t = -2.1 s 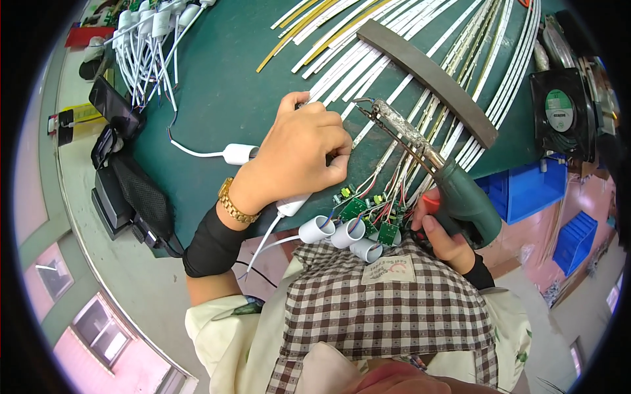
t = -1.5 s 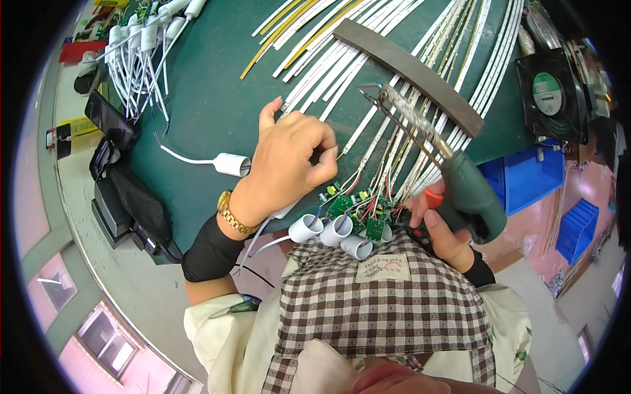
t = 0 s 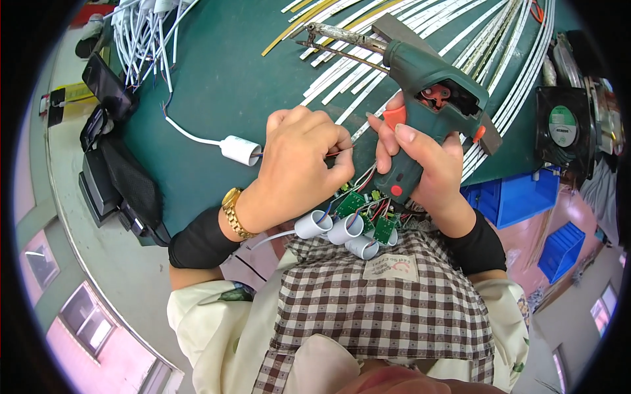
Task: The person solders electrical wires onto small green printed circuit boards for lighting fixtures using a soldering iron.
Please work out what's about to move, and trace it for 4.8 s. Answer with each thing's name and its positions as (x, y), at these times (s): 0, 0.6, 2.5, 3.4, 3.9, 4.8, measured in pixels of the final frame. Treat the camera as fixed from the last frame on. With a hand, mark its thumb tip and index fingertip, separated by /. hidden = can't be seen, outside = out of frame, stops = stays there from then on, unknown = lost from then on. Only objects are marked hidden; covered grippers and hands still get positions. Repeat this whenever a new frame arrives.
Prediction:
white cable socket with circuit board: (241, 151) (241, 149) hidden (239, 147) (266, 149) (243, 152)
right hand: (396, 129)/(386, 108) (416, 140)/(405, 110) (450, 225)/(456, 197) (461, 220)/(469, 197) (460, 212)/(469, 189) (458, 204)/(467, 179)

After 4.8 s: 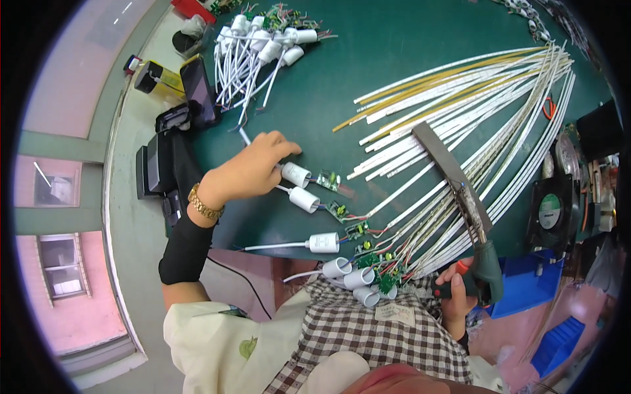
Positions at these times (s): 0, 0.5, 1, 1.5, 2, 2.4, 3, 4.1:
white cable socket with circuit board: (296, 174) hidden hidden hidden (320, 172) stops
left hand: (281, 170)/(304, 149) (336, 209)/(346, 194) (356, 166)/(348, 165) (376, 155)/(370, 151) (383, 178)/(382, 171) (377, 180)/(373, 177) stops
right hand: (454, 277)/(464, 257) (450, 283)/(456, 266) (442, 284)/(452, 263) (435, 277)/(444, 257) (439, 279)/(448, 258) (431, 278)/(440, 253) (420, 279)/(424, 259) (417, 283)/(420, 267)

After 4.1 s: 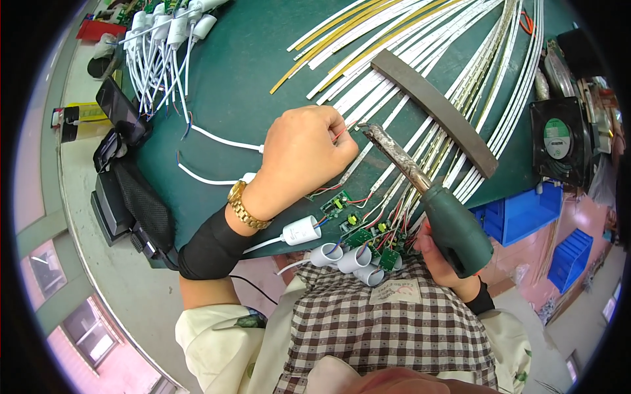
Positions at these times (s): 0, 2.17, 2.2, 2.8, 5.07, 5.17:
left hand: (342, 138)/(334, 138) (339, 138)/(336, 135) (339, 138)/(336, 135) (344, 130)/(345, 127) unknown
right hand: (419, 243)/(419, 224) (434, 239)/(435, 217) (435, 239)/(434, 218) (436, 244)/(437, 219) (421, 240)/(420, 224) (421, 240)/(420, 223)

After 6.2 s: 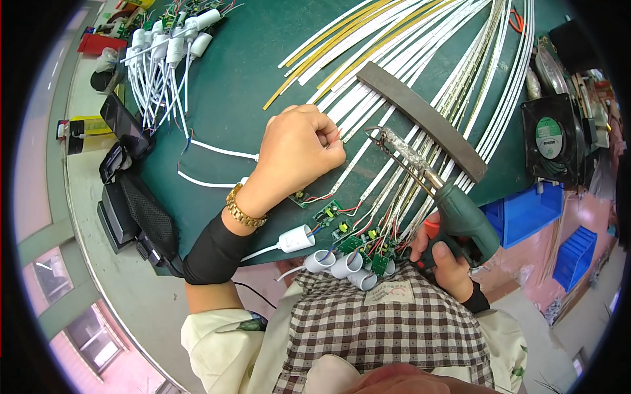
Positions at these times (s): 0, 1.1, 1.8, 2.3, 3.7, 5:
white cable socket with circuit board: (296, 239) (296, 239) (296, 239) (296, 239) (296, 239) (323, 256)
white cable socket with circuit board: (245, 181) (245, 181) (245, 181) (245, 181) (245, 181) (268, 231)
white cable socket with circuit board: (258, 158) (256, 159) (257, 159) (259, 159) (259, 157) (280, 202)
left hand: (332, 143)/(326, 140) (329, 149)/(324, 148) (333, 150)/(328, 154) (335, 150)/(330, 151) (336, 149)/(330, 149) (336, 199)/(341, 175)
right hand: (437, 248)/(429, 212) (411, 259)/(410, 238) (411, 258)/(410, 243) (415, 251)/(416, 241) (433, 248)/(438, 216) (448, 227)/(443, 200)

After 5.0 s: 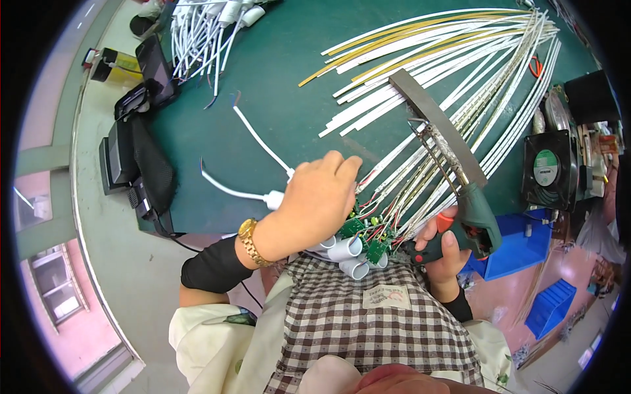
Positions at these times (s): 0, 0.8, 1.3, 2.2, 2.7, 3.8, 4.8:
white cable socket with circuit board: (276, 200) (289, 231) stops
white cable socket with circuit board: (295, 175) (299, 208) stops
white cable socket with circuit board: hidden (276, 2) (285, 130) (274, 130) stops
white cable socket with circuit board: hidden (215, 9) (218, 41) (235, 121) stops
left hand: (346, 188)/(357, 164) (261, 13)/(264, 1) (276, 102)/(274, 92) (335, 157)/(336, 145) (331, 154)/(341, 141) (346, 134)/(341, 134) (348, 139)/(342, 141)
right hand: (446, 233)/(445, 209) (451, 232)/(450, 209) (449, 230)/(447, 208) (446, 234)/(445, 211) (447, 233)/(446, 210) (444, 240)/(445, 215) (404, 249)/(407, 220)

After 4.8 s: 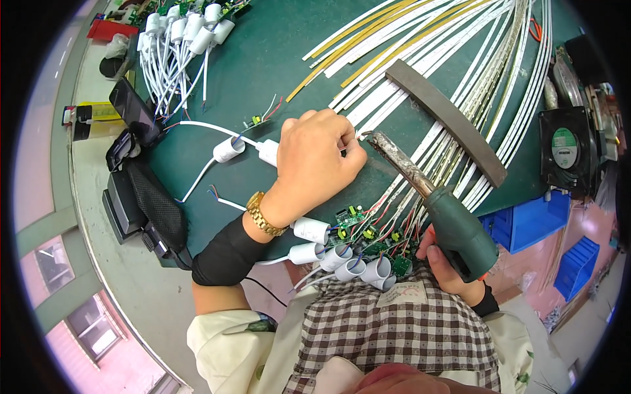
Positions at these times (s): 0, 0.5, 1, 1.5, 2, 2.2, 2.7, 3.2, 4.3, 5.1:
left hand: (349, 146)/(344, 150) (345, 145)/(342, 146) (349, 145)/(343, 147) (348, 144)/(342, 146) (348, 143)/(343, 145) (348, 146)/(343, 148) (348, 152)/(341, 154) (345, 157)/(342, 158) stops
right hand: (424, 253)/(424, 222) (421, 253)/(419, 237) (448, 250)/(444, 213) (472, 253)/(445, 213) (447, 261)/(435, 218) (449, 267)/(433, 219) (430, 266)/(424, 243) (435, 278)/(428, 238) (436, 277)/(428, 240) (486, 274)/(466, 219)

